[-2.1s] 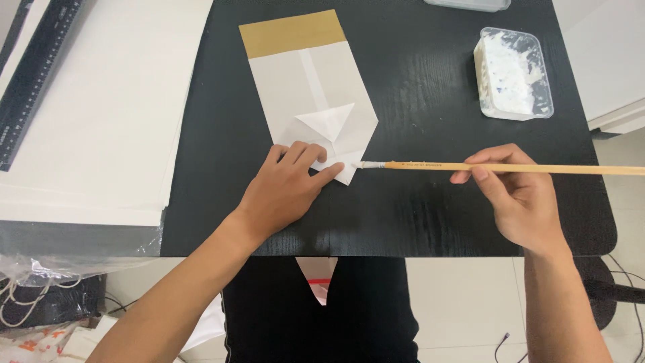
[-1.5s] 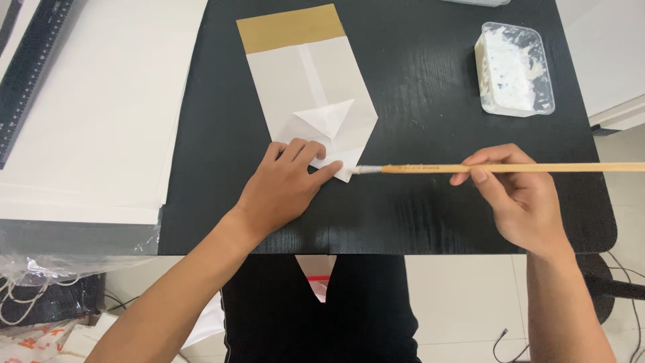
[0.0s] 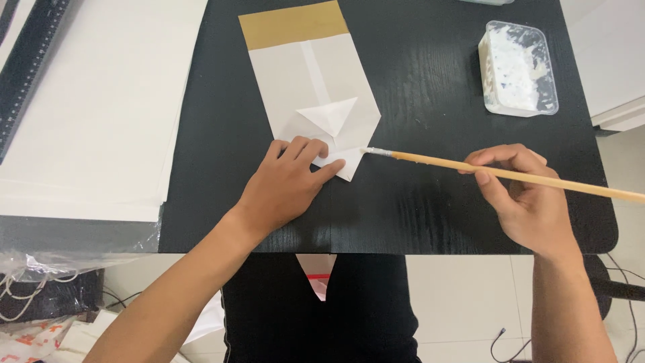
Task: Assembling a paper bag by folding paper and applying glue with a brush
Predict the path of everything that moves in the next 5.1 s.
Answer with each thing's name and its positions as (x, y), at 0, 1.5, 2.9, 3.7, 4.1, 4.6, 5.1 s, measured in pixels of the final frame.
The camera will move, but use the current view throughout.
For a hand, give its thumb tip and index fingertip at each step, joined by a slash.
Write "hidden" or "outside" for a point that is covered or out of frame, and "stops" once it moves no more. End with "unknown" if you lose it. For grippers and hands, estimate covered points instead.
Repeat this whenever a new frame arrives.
long wooden glue brush: (509, 174) (510, 189) (509, 178) (509, 177) (529, 168) outside outside
left hand: (317, 168)/(336, 165) (313, 165)/(338, 163) (316, 164)/(339, 164) (314, 163)/(337, 163) (310, 163)/(336, 164) (294, 173)/(309, 165) (297, 175)/(310, 164)
right hand: (476, 169)/(475, 164) (471, 187)/(468, 183) (472, 170)/(463, 171) (473, 165)/(468, 169) (511, 158)/(504, 162) outside (631, 72)/(630, 64)

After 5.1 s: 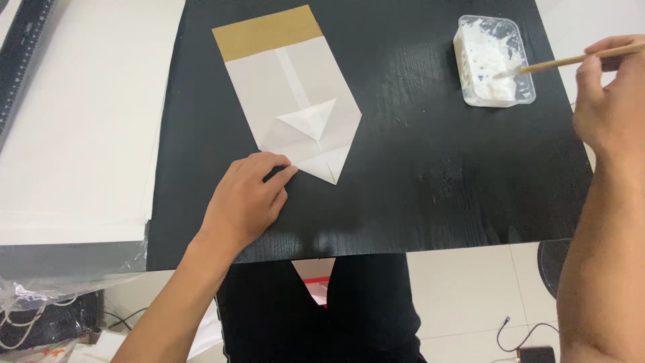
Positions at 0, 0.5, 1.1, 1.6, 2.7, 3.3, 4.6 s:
long wooden glue brush: (615, 52) (601, 56) (608, 57) (611, 55) (591, 57) (603, 62) (618, 61)
right hand: (595, 58)/(594, 50) (572, 52)/(575, 52) (607, 50)/(596, 47) (613, 50)/(603, 61) (594, 44)/(596, 55) (598, 45)/(599, 59) (600, 51)/(597, 58)

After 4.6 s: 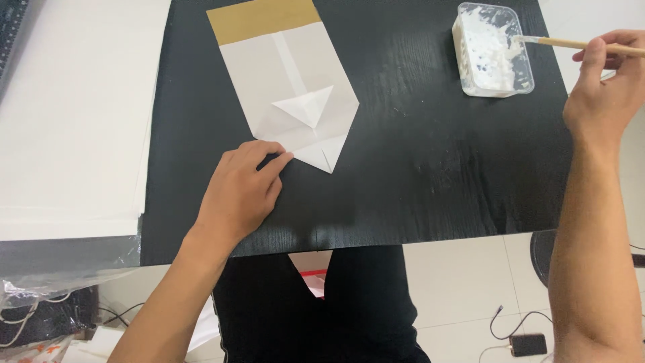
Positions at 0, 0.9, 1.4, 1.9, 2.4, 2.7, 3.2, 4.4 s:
long wooden glue brush: (620, 49) (608, 43) (517, 57) (437, 114) (429, 118) (429, 120) (433, 128) (450, 113)
left hand: (271, 171)/(288, 157) (271, 172)/(288, 158) (262, 168)/(281, 155) (266, 174)/(280, 154) (248, 172)/(274, 155) (256, 175)/(275, 154) (251, 173)/(276, 153) (247, 175)/(277, 150)
right hand: (602, 39)/(598, 46) (586, 33)/(584, 41) (516, 47)/(518, 53) (375, 130)/(374, 124) (358, 136)/(356, 131) (359, 137)/(357, 132) (363, 144)/(361, 139) (394, 134)/(394, 122)

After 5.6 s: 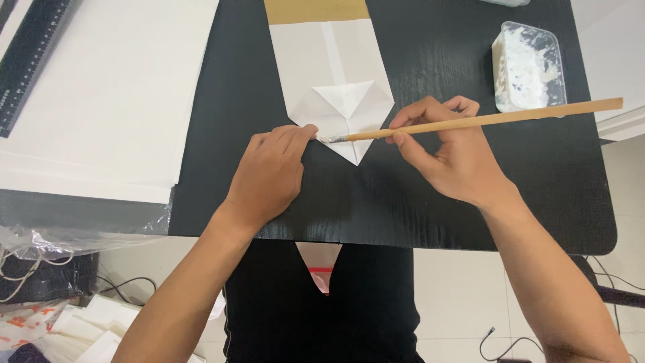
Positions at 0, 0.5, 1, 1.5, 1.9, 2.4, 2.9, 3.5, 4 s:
long wooden glue brush: (469, 122) (488, 120) (497, 122) (493, 124) (476, 118) (477, 70) (452, 70) (470, 78) (462, 94)
left hand: (285, 156)/(313, 134) (283, 155)/(314, 135) (283, 156)/(314, 135) (289, 160)/(315, 134) (293, 161)/(315, 130) (275, 149)/(302, 123) stops
right hand: (393, 135)/(394, 131) (419, 129)/(419, 126) (416, 138)/(417, 139) (406, 142)/(407, 140) (397, 132)/(395, 135) (396, 103)/(395, 100) (370, 110)/(370, 107) (379, 118)/(382, 112) (370, 113)/(371, 115)

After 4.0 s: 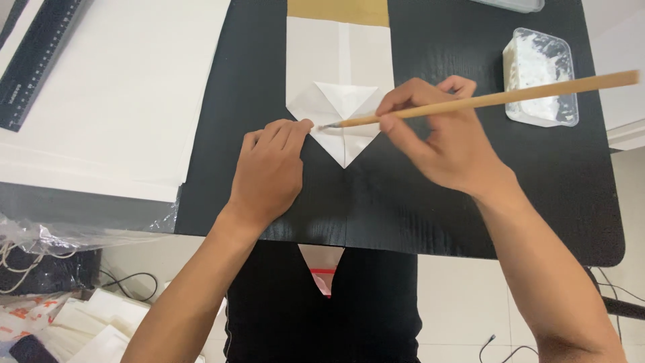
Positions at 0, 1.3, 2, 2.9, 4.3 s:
long wooden glue brush: (476, 102) (495, 126) (500, 184) (529, 169) (517, 159)
right hand: (382, 118)/(382, 120) (400, 142)/(402, 150) (401, 162)/(400, 178) (470, 148)/(466, 159) (451, 156)/(450, 155)

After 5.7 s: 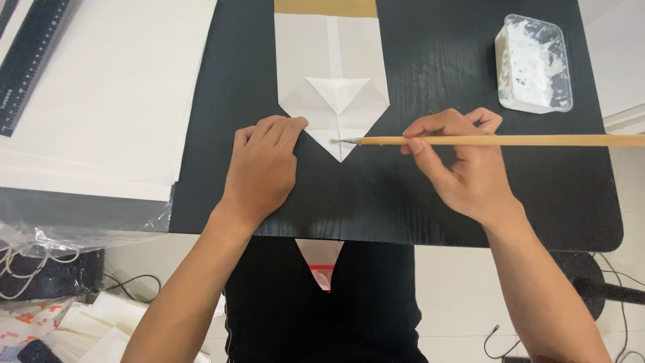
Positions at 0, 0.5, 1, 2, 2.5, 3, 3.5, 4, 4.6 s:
long wooden glue brush: (492, 140) (485, 137) (491, 115) (497, 105) (494, 116) (494, 101) (492, 139) (502, 132) (496, 149)
right hand: (411, 139)/(407, 141) (399, 142)/(395, 149) (426, 117)/(424, 127) (458, 102)/(453, 116) (417, 120)/(411, 125) (446, 98)/(435, 109) (422, 139)/(413, 133) (446, 133)/(438, 134) (425, 154)/(419, 154)

